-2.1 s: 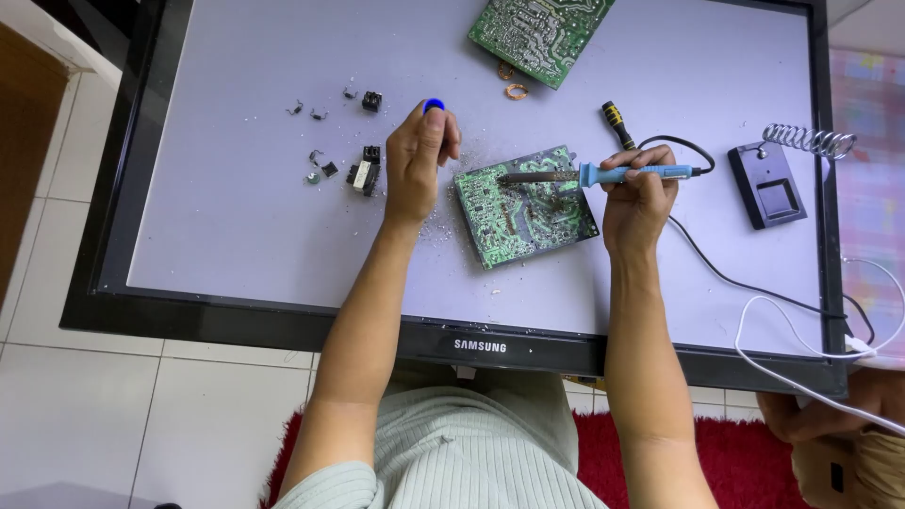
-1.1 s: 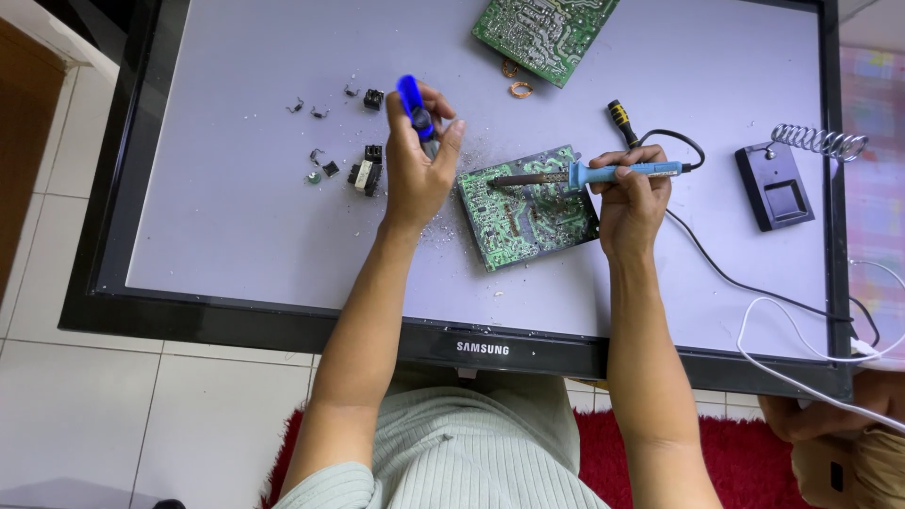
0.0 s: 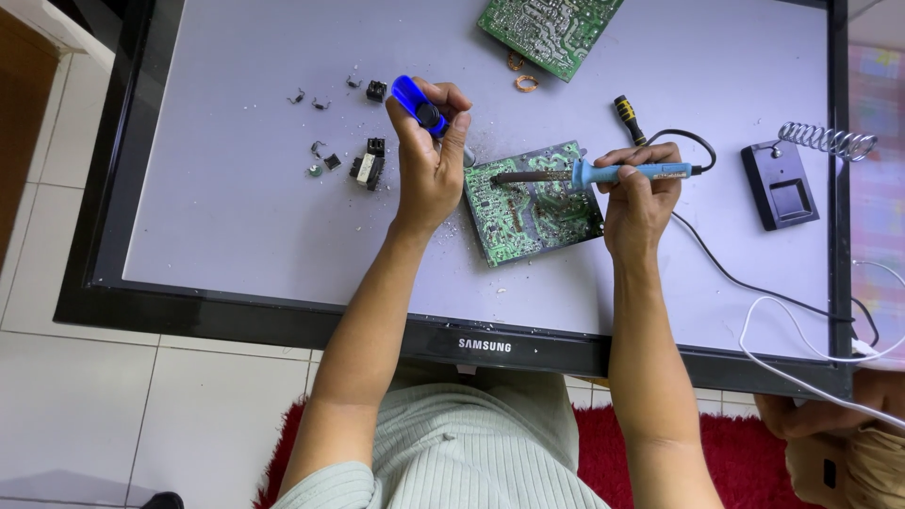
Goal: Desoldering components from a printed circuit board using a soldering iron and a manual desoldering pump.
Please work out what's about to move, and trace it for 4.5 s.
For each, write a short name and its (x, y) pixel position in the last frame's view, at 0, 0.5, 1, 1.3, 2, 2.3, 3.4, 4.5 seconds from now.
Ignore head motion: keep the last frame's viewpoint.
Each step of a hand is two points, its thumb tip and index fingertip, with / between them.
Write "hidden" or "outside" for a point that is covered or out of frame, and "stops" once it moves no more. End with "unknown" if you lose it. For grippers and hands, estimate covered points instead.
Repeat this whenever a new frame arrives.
blue and silver desoldering pump: (433, 122) (434, 122) (440, 123) (444, 124) stops
left hand: (461, 116)/(441, 102) (462, 117)/(442, 104) (470, 120)/(449, 106) (474, 123)/(454, 107) (481, 129)/(464, 113) (478, 128)/(460, 112) stops

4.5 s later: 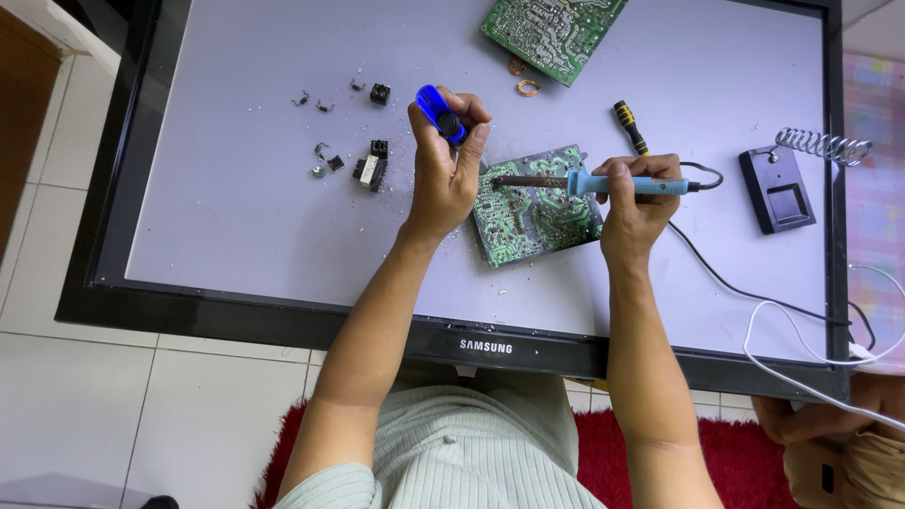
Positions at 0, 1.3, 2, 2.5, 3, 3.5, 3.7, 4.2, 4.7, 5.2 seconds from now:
light blue soldering iron: (593, 184) (594, 188) (609, 180) (612, 179) stops
blue and silver desoldering pump: (451, 129) (454, 130) (469, 136) (480, 142) (436, 140) (436, 179) (435, 177) (427, 196) (430, 188) (438, 182)
green circuit board: (534, 205) (534, 205) (534, 205) (534, 205) (534, 205) (537, 207) (530, 206) (524, 204) (512, 215) (502, 225)
left hand: (479, 127)/(461, 112) (483, 129)/(466, 114) (495, 135)/(480, 123) (503, 137)/(496, 127) (462, 129)/(453, 132) (464, 186)/(454, 164) (462, 176)/(461, 164) (467, 210)/(451, 179) (457, 184)/(468, 159) (454, 182)/(480, 160)
right hand: (620, 160)/(632, 175) (615, 176)/(637, 178) (641, 158)/(656, 171) (648, 155)/(657, 165) (658, 148)/(665, 160) (657, 147)/(664, 160) (655, 150)/(663, 162) (658, 150)/(666, 161) (655, 154)/(666, 164) (658, 153)/(668, 156)

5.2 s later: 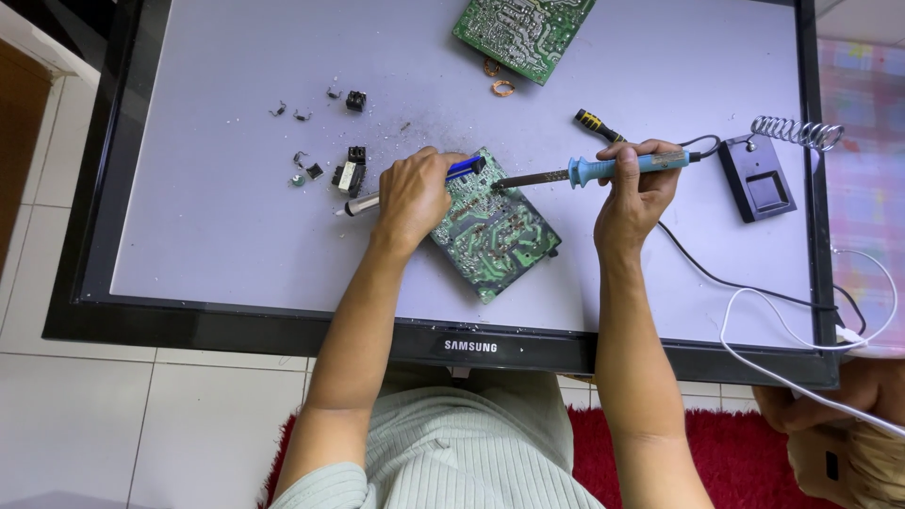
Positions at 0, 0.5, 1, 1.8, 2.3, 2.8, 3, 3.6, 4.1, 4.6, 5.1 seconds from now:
light blue soldering iron: (593, 171) (591, 172) (589, 173) (585, 188) (581, 194) (580, 198) (582, 194) stops
blue and silver desoldering pump: (419, 185) (410, 129) (396, 129) (409, 122) (416, 124) (408, 134) (392, 124) (387, 105) (420, 117) (393, 109) (431, 109)
left hand: (434, 184)/(459, 162) (452, 121)/(427, 96) (375, 77)/(426, 116) (422, 106)/(437, 129) (429, 118)/(444, 114) (431, 120)/(428, 123) (431, 111)/(392, 92) (399, 87)/(410, 88) (435, 112)/(451, 114) (406, 105)/(417, 101) (456, 95)/(423, 64)
right hand: (631, 146)/(641, 149) (626, 152)/(637, 156) (621, 158)/(636, 158) (609, 179)/(630, 178) (602, 189)/(629, 186) (599, 195)/(631, 190) (604, 188)/(634, 187) (606, 186)/(634, 178) (605, 185)/(634, 178) (605, 183)/(636, 179) (601, 175)/(627, 177)

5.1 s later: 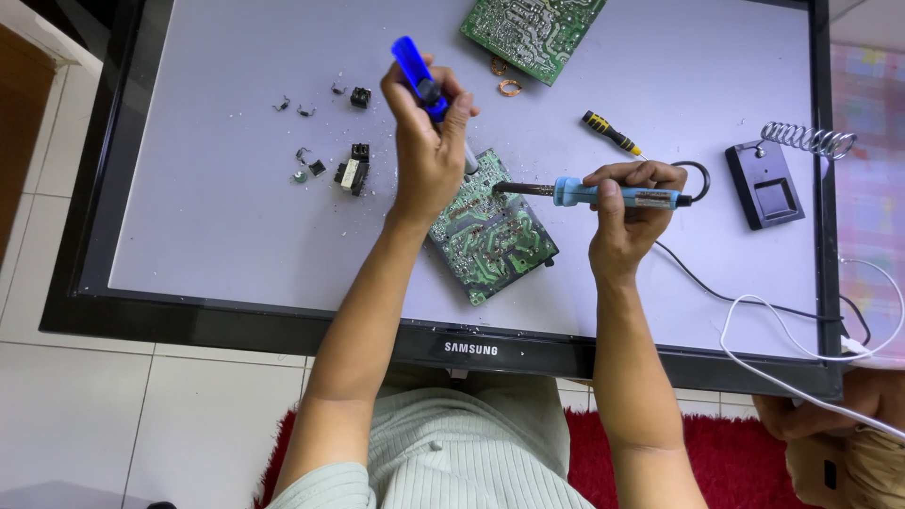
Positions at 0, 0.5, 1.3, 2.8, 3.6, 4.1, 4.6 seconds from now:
light blue soldering iron: (587, 194) (594, 189) (599, 187) (601, 180) (591, 194) (588, 200) (582, 204)
blue and silver desoldering pump: (437, 107) (479, 121) (467, 127) (414, 99) (431, 114) (458, 125) (464, 129)
left hand: (463, 94)/(430, 61) (508, 118)/(483, 82) (496, 127)/(474, 104) (419, 94)/(436, 95) (455, 106)/(434, 81) (482, 119)/(466, 102) (491, 125)/(478, 107)
right hand: (609, 179)/(635, 182) (629, 170)/(647, 175) (634, 168)/(650, 173) (640, 163)/(656, 167) (622, 182)/(643, 187) (613, 192)/(642, 194) (606, 198)/(634, 198)

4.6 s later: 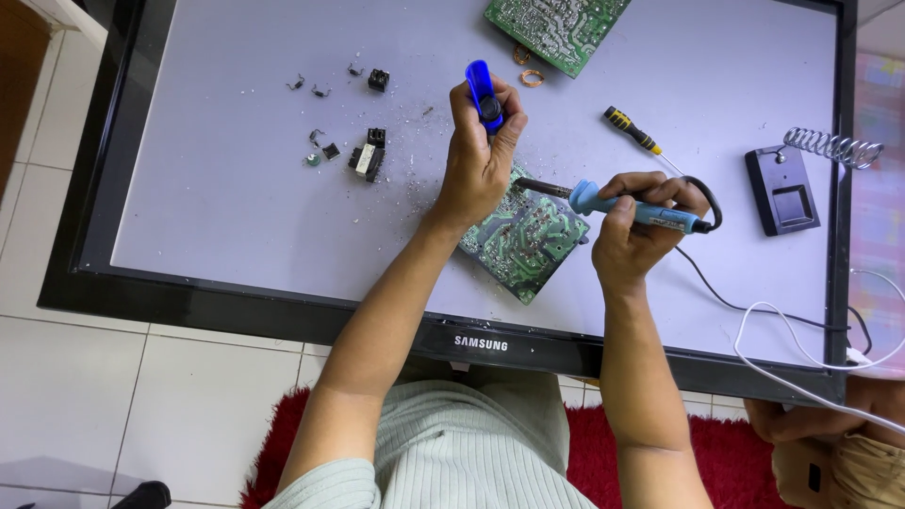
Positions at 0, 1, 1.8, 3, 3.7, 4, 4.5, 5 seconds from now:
light blue soldering iron: (605, 202) (620, 201) (612, 184) (574, 180) stops
blue and silver desoldering pump: (491, 119) (519, 133) (439, 115) (451, 108) (420, 106) (422, 107) (437, 113) (427, 108)
left hand: (519, 116)/(506, 96) (543, 139)/(537, 119) (434, 87)/(453, 126) (463, 106)/(477, 110) (453, 102)/(436, 75) (453, 104)/(434, 84) (468, 113)/(449, 92) (460, 105)/(439, 84)
right hand: (630, 197)/(660, 199) (657, 188)/(686, 194) (654, 170)/(673, 178) (611, 168)/(629, 170) (611, 166)/(629, 167) (612, 165)/(629, 167) stops

